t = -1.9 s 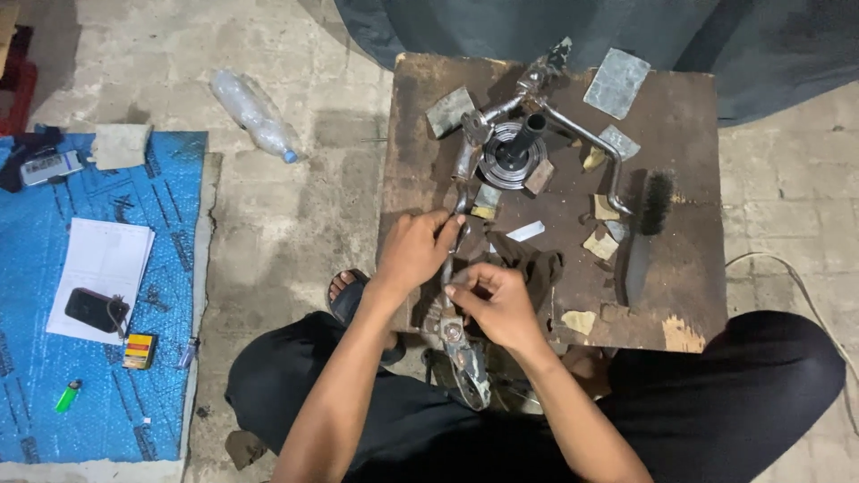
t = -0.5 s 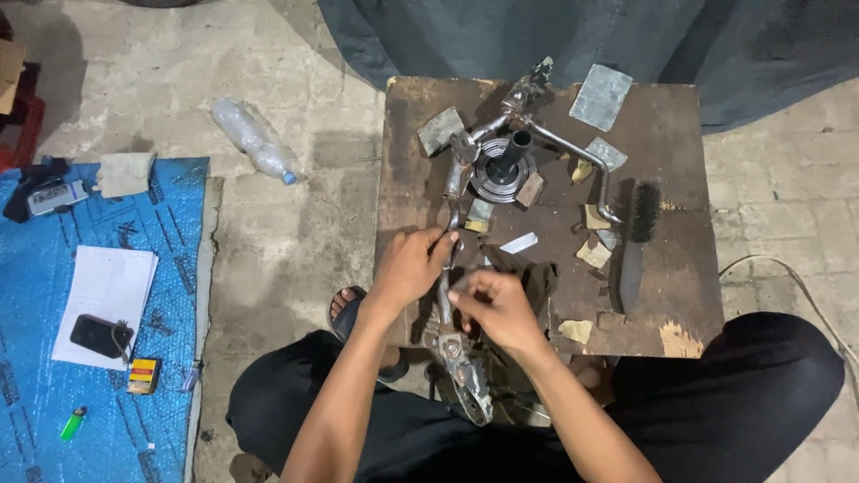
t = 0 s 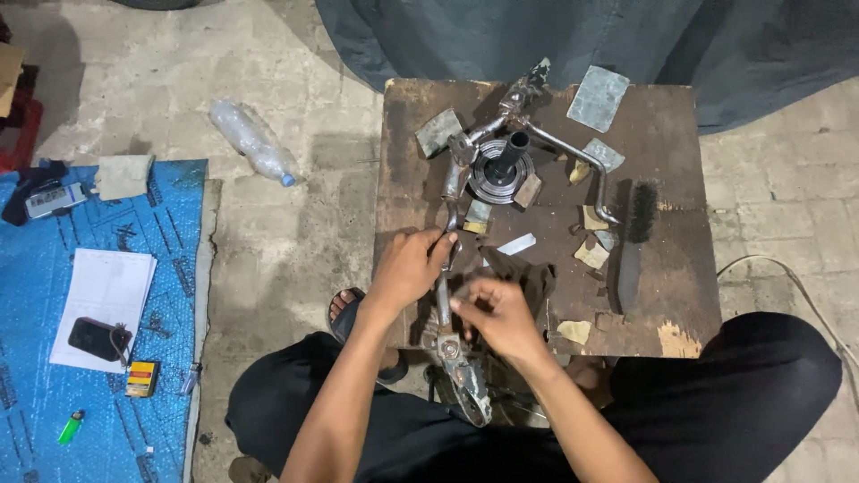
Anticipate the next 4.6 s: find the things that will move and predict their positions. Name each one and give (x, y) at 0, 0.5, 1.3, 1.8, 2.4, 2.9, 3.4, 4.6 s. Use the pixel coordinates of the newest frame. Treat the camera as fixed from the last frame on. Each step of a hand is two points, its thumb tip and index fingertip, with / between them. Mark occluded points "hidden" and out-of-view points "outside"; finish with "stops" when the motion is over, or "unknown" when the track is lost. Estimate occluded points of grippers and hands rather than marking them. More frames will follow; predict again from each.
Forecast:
small piece of sandpaper: (454, 303) (453, 316) (449, 288) (450, 286) (456, 312) (457, 315) (457, 320) (453, 299)
right hand: (451, 305)/(457, 306) (450, 316)/(456, 318) (449, 291)/(454, 294) (451, 287)/(452, 288) (457, 313)/(462, 314) (456, 317)/(458, 314) (457, 320)/(461, 315) (453, 303)/(452, 284)

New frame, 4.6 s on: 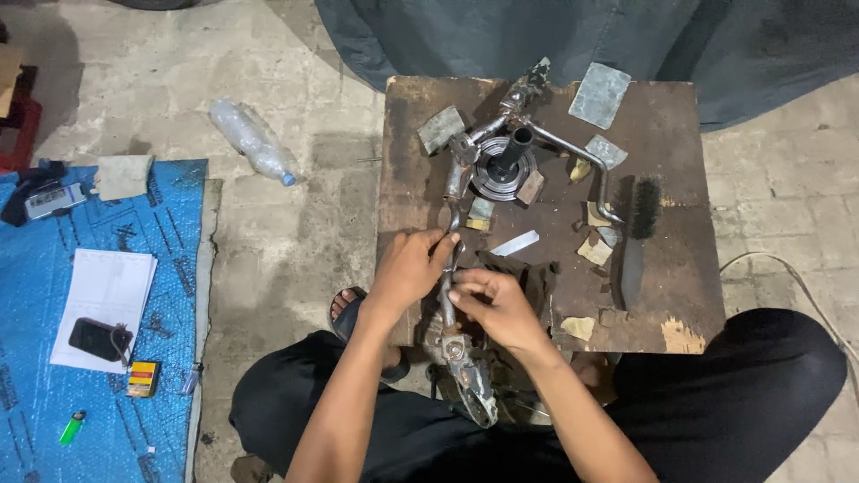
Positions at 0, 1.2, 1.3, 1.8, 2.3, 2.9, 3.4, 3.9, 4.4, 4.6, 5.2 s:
left hand: (447, 233)/(444, 262) (445, 234)/(436, 269) (444, 234)/(436, 270) (448, 235)/(445, 259) (449, 233)/(441, 257) (450, 235)/(443, 245) (452, 235)/(440, 237) (450, 237)/(445, 240) (446, 240)/(440, 251) (432, 265)/(421, 276) (436, 294)/(449, 284)
right hand: (452, 299)/(451, 280) (446, 312)/(447, 291) (446, 315)/(450, 295) (446, 295)/(451, 285) (453, 311)/(452, 289) (445, 311)/(450, 288) (444, 300)/(449, 287) (447, 304)/(452, 284) (444, 295)/(451, 284) (445, 295)/(451, 285) (449, 288)/(455, 286)

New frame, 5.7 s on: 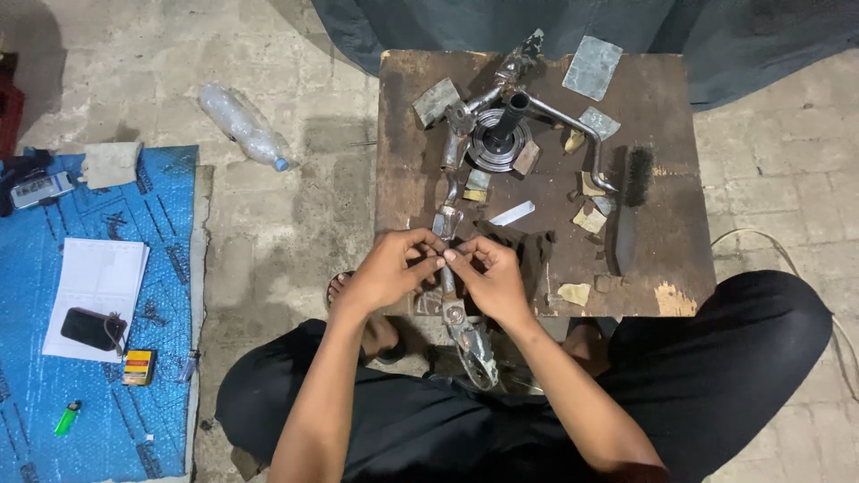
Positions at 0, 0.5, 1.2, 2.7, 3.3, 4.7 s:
left hand: (437, 265)/(443, 256) (435, 272)/(438, 264) (437, 250)/(426, 236) stops
right hand: (448, 253)/(453, 257) (482, 237)/(469, 256) (473, 242)/(461, 255) stops

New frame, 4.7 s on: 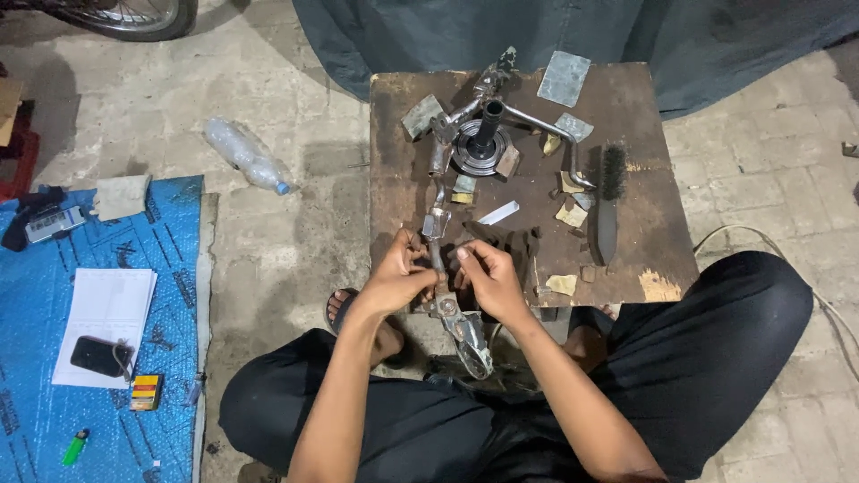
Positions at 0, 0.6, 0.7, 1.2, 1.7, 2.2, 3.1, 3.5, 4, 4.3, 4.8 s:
small piece of sandpaper: (436, 275) (439, 263) (435, 262) (441, 266) (442, 259) (440, 256) (445, 265) (446, 271) (441, 278) (444, 268) (440, 261)
left hand: (433, 278)/(416, 248) (435, 261)/(419, 245) (432, 262)/(417, 244) (438, 259)/(422, 246) (439, 260)/(425, 254) (438, 253)/(422, 244) (444, 264)/(423, 251) (448, 271)/(423, 243) (442, 275)/(420, 246) (446, 271)/(426, 257) (436, 260)/(424, 259)

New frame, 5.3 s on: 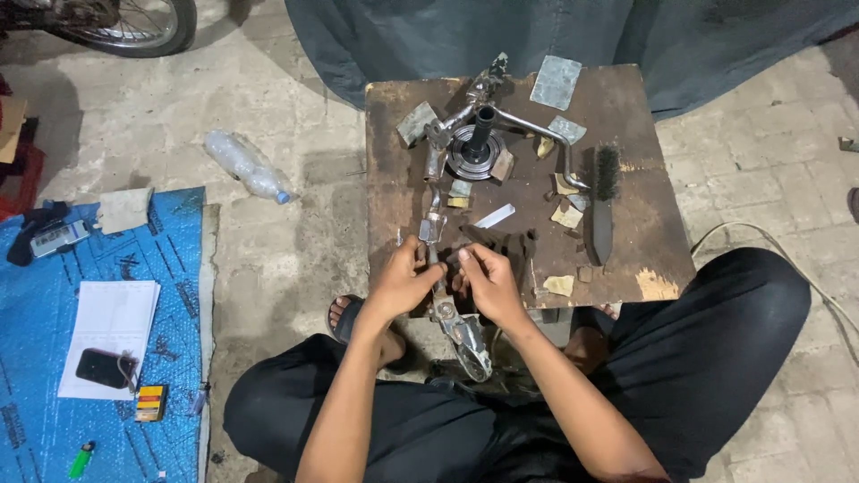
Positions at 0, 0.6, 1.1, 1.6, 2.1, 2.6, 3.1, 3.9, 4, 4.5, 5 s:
small piece of sandpaper: (443, 267) (436, 261) (434, 259) (434, 260) (438, 261) (434, 258) (433, 253) (442, 274) (439, 264) (432, 256) (435, 256)
left hand: (447, 269)/(425, 265) (431, 260)/(422, 262) (433, 257)/(423, 264) (435, 260)/(425, 264) (438, 261)/(425, 267) (435, 260)/(419, 263) (430, 252)/(395, 222) (440, 279)/(412, 223) (437, 269)/(417, 221) (435, 254)/(424, 216) (438, 257)/(422, 219)

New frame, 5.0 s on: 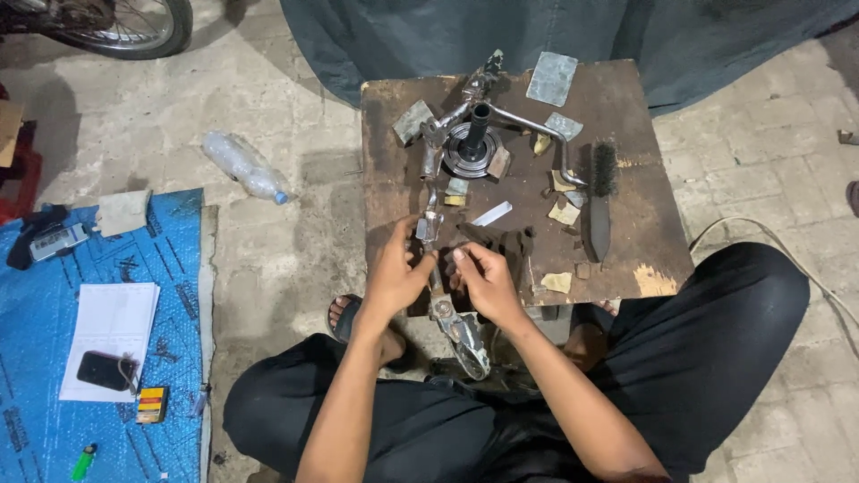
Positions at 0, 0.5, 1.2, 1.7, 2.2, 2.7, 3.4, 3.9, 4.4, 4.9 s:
left hand: (436, 255)/(420, 217) (433, 249)/(420, 215) (430, 262)/(423, 216) (437, 257)/(423, 217) (436, 260)/(421, 218) (424, 249)/(420, 219) (425, 251)/(423, 216) (433, 251)/(423, 214) (429, 253)/(422, 217) (442, 273)/(418, 216)

